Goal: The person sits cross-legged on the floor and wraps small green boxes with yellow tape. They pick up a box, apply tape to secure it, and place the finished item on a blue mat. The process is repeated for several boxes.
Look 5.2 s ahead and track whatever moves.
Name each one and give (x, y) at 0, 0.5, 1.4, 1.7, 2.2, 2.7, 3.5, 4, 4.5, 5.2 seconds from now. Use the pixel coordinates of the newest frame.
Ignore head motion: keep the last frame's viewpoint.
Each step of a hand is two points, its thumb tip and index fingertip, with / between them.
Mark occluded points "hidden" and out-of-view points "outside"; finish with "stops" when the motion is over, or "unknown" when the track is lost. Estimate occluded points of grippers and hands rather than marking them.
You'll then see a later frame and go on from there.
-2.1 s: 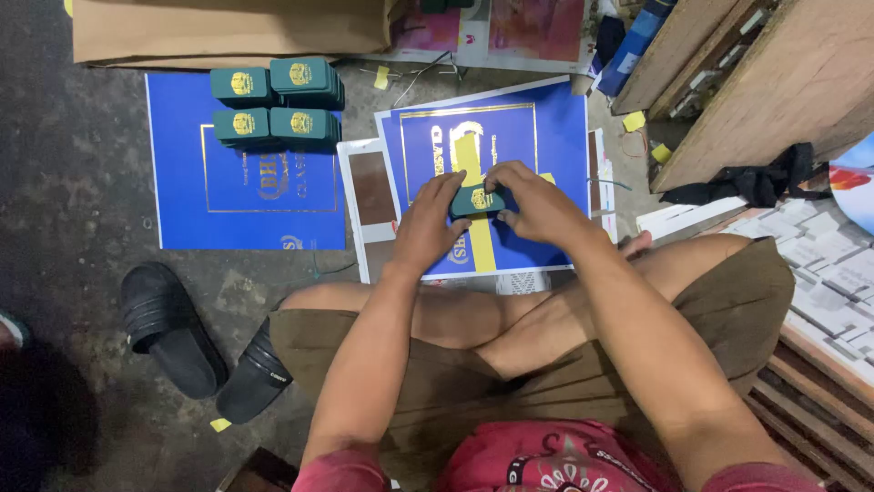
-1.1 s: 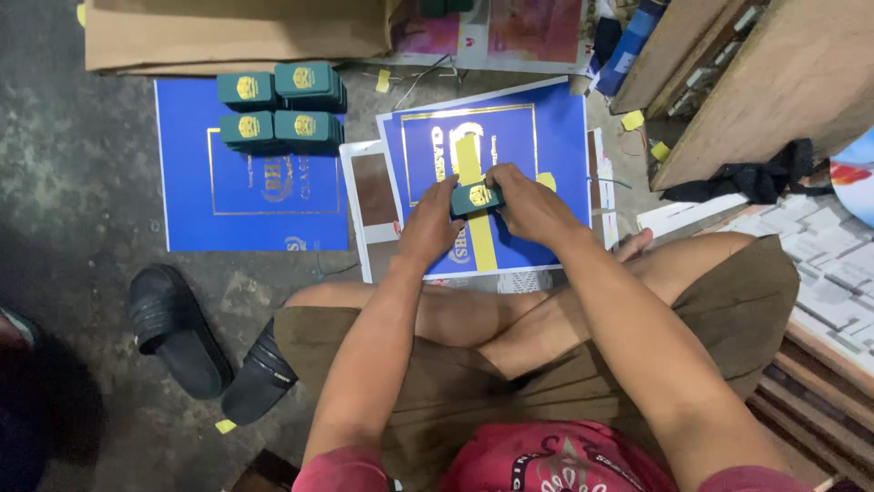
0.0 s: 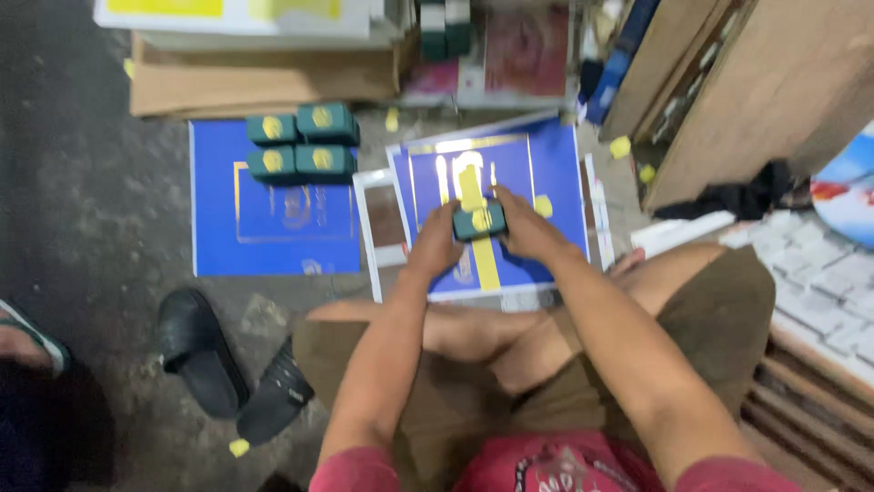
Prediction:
left hand: (458, 246)/(456, 202) (455, 256)/(445, 202) (455, 230)/(442, 210) (455, 249)/(447, 196) (446, 250)/(438, 212) (452, 247)/(445, 221) (458, 240)/(453, 228) (456, 253)/(453, 232) (443, 204)/(446, 211) (465, 239)/(461, 195)
right hand: (500, 239)/(491, 187) (514, 239)/(513, 197) (498, 226)/(493, 187) (494, 236)/(472, 198) (498, 243)/(487, 196) (494, 237)/(478, 207) (511, 240)/(497, 211) (505, 244)/(490, 216) (510, 198)/(510, 190) (495, 225)/(488, 209)

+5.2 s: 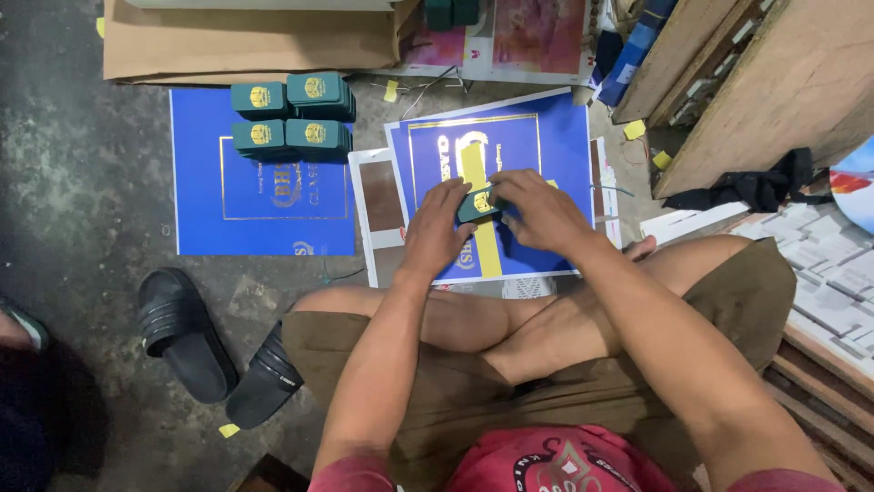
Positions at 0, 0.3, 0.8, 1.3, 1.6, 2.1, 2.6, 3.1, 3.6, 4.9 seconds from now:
yellow tape strip with white back: (483, 228) (483, 228) (483, 228) (481, 231) (482, 229) (483, 230) (488, 237) (488, 237) (483, 252) (481, 239)
left hand: (472, 233)/(469, 186) (468, 229)/(472, 195) (476, 224)/(469, 201) (476, 226)/(468, 202) (476, 225)/(469, 201) (475, 226)/(468, 203) (479, 231)/(467, 199) (478, 231)/(488, 217) (474, 240)/(476, 233) (475, 229)/(470, 222)
right hand: (505, 220)/(499, 203) (505, 216)/(497, 207) (501, 218)/(494, 208) (477, 164)/(471, 147) (471, 165)/(471, 151) (472, 164)/(471, 160) (510, 269)/(514, 263) (521, 253)/(524, 238) (485, 171)/(475, 149) (476, 184)/(473, 180)

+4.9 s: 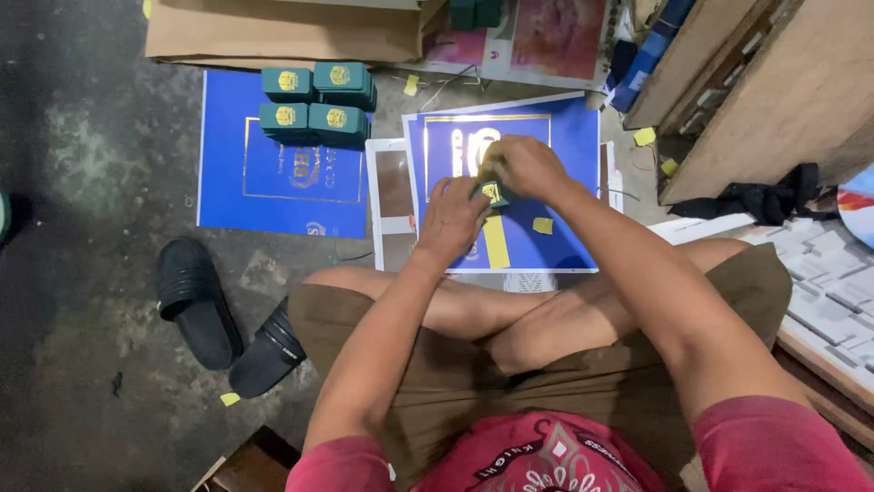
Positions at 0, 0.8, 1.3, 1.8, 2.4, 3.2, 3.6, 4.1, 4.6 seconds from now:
yellow tape strip with white back: (493, 221) (495, 214) (493, 215) (505, 213) (503, 220) (501, 241) (500, 241) (499, 243) (515, 235)
left hand: (489, 213)/(485, 206) (472, 218)/(472, 166) (469, 218)/(471, 168) (471, 226)/(480, 180) (489, 261)/(495, 249) (494, 258)/(489, 254) (493, 259)/(489, 254) (490, 256)/(489, 252) (497, 260)/(504, 264)
right hand: (493, 169)/(491, 165) (486, 155)/(486, 147) (486, 151)/(484, 144) (555, 176)/(558, 186) (521, 256)/(516, 254) (509, 264)/(510, 250) (504, 253)/(505, 247) (504, 254)/(505, 247) (515, 249)/(519, 241)

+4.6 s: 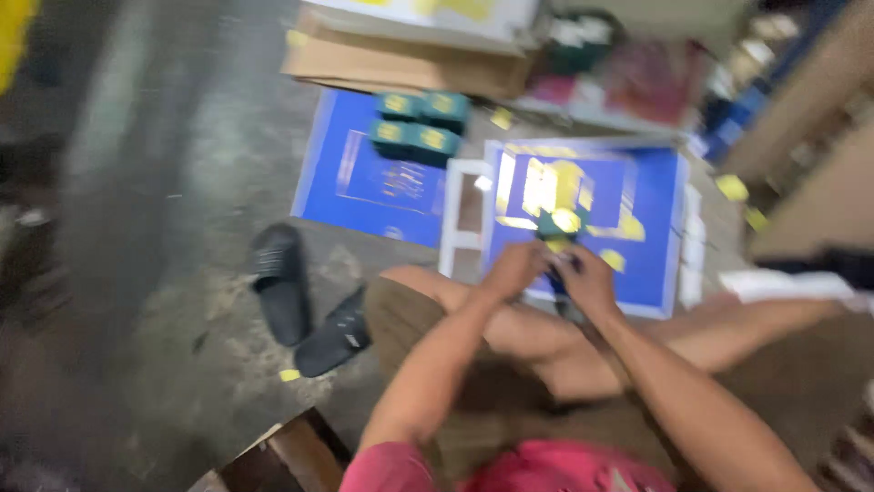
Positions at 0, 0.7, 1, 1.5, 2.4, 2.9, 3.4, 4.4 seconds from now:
left hand: (536, 266)/(543, 272) (538, 254)/(544, 251) (536, 252)/(542, 247) (533, 247)/(539, 248) (539, 253)/(546, 256) stops

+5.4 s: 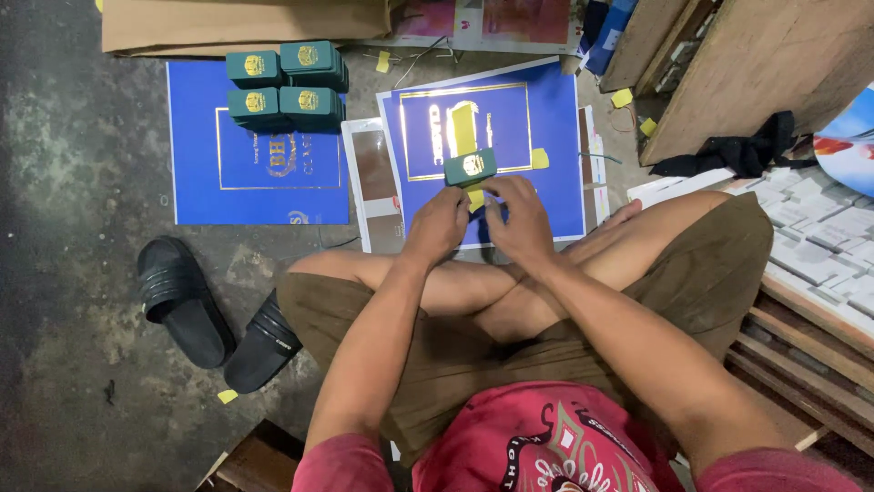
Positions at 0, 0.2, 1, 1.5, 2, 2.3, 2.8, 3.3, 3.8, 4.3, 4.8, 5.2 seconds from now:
small yellow tape backing scrap: hidden hidden hidden (497, 202) hidden hidden hidden hidden (541, 178) stops
left hand: (465, 208)/(465, 205) (464, 205)/(465, 202) (475, 200)/(469, 217) (476, 207)/(477, 214) (448, 196)/(427, 171) (466, 199)/(459, 154) (466, 196)/(459, 169) (460, 193)/(454, 171) (466, 196)/(455, 173) (471, 186)/(458, 174) (469, 189)/(453, 176) (470, 183)/(461, 182)
right hand: (491, 204)/(480, 186) (495, 218)/(484, 212) (482, 220)/(482, 214) (499, 200)/(497, 202) (512, 161)/(520, 128) (506, 182)/(494, 154) (498, 178)/(489, 164) (470, 120)/(461, 104) (465, 122)/(469, 119) (471, 152)/(473, 153) (484, 173)/(481, 175) (494, 177)/(489, 163)

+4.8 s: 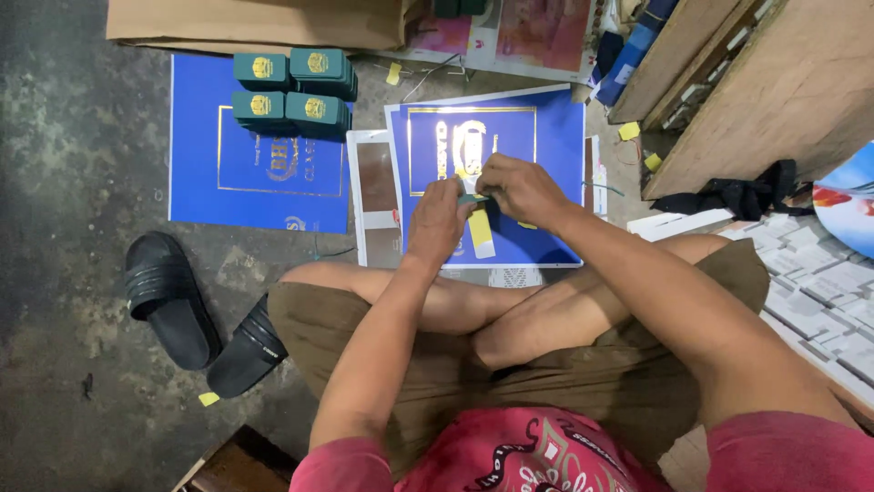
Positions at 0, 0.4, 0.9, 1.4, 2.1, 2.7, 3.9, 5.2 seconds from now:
green box-shaped stack with gold emblem: (475, 193) (478, 186) (477, 187) (476, 188) (474, 189) (472, 186) (468, 189) outside
yellow tape strip with white back: (478, 216) (480, 217) (480, 218) (476, 196) (475, 191) (473, 186) (470, 191) outside
left hand: (475, 206)/(459, 193) (476, 201)/(468, 199) (476, 198)/(468, 203) (476, 201)/(469, 201) (470, 201)/(467, 201) (474, 203)/(462, 204) (467, 187)/(445, 192) (448, 208)/(428, 194)
right hand: (491, 191)/(488, 194) (500, 196)/(497, 181) (489, 240)/(486, 221) (488, 196)/(482, 200) (488, 202)/(483, 183) (487, 192)/(486, 189) (474, 191)/(478, 179) outside

